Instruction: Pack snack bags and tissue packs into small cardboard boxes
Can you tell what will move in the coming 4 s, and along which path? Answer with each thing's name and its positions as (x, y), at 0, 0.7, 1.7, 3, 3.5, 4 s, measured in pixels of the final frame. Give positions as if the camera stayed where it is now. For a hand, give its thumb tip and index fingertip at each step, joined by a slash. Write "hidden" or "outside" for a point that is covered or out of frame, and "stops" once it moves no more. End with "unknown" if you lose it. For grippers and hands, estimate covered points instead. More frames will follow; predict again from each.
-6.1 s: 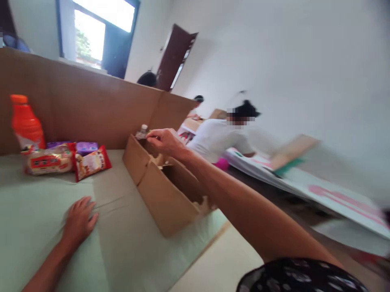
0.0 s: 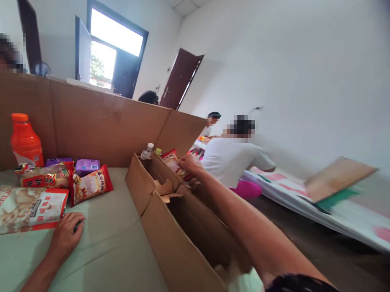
red and cream snack bag: (173, 162) (88, 195) (87, 205) stops
purple tissue pack: hidden hidden hidden hidden (107, 166) (84, 160)
left hand: (81, 222)/(85, 220) (99, 246)/(93, 242) (92, 228)/(92, 221) (96, 240)/(95, 231) (97, 236)/(94, 231) (86, 230)/(92, 229)
right hand: (174, 160)/(177, 159) (95, 185)/(91, 189) (231, 195)/(231, 196) unknown

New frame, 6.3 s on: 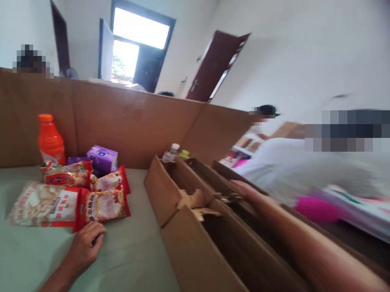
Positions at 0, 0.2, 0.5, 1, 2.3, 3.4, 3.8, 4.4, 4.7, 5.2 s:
red and cream snack bag: (104, 206) (104, 206) (104, 206) (104, 206) (104, 206) (104, 206) (104, 206) (104, 206) (98, 208) (132, 244)
red and cream snack bag: hidden hidden (252, 172) (110, 164) (45, 208) stops
small brown cardboard box: (213, 255) (213, 255) (213, 255) (213, 255) (213, 255) outside outside outside outside (37, 291)
left hand: (99, 233)/(106, 235) (101, 230)/(105, 229) (100, 228)/(104, 229) (109, 237)/(108, 228) (101, 232)/(101, 230) outside outside outside outside outside

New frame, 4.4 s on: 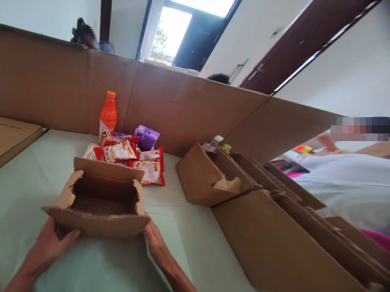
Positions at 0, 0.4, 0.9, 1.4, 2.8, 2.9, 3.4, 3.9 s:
red and cream snack bag: (146, 172) (143, 169) (172, 198) (170, 142) (103, 209) (103, 209) hidden hidden
small brown cardboard box: (102, 204) (99, 203) (109, 204) (99, 219) (99, 219) (101, 217) (103, 225) (103, 224)
right hand: (146, 221)/(133, 207) (152, 178)/(147, 167) (178, 191)/(176, 195) (167, 172)/(172, 165) (150, 243)/(150, 207) (141, 237)/(141, 207) (133, 210)/(135, 184) (133, 231)/(126, 204)

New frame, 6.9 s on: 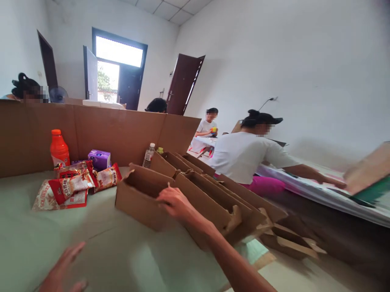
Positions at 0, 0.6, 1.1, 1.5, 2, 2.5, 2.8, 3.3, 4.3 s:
red and cream snack bag: (73, 186) (73, 186) (73, 186) (73, 186) (73, 186) (78, 174) (81, 167) (51, 217) (55, 242)
small brown cardboard box: (145, 197) (135, 239) (81, 239) (66, 231) (66, 231) (66, 230) (67, 234) (60, 247) (58, 239)
right hand: (159, 203)/(156, 205) (195, 270)/(181, 232) (121, 228)/(111, 229) (93, 185)/(83, 182) unknown

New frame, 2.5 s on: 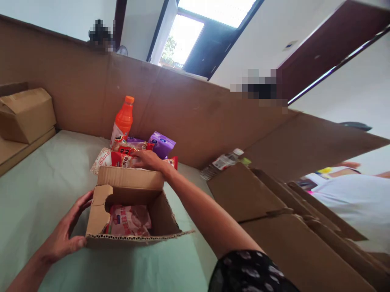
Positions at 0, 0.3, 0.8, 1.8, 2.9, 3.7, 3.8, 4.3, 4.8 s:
red and cream snack bag: (145, 151) (156, 143) (136, 200) (130, 227) hidden hidden hidden hidden hidden
small brown cardboard box: (129, 209) (131, 214) (139, 236) (133, 225) (131, 221) outside outside outside hidden
left hand: (82, 240)/(92, 193) (78, 231)/(90, 192) (132, 250)/(121, 240) (98, 239)/(90, 197) (108, 243)/(113, 205) outside outside outside (117, 219)/(118, 204)

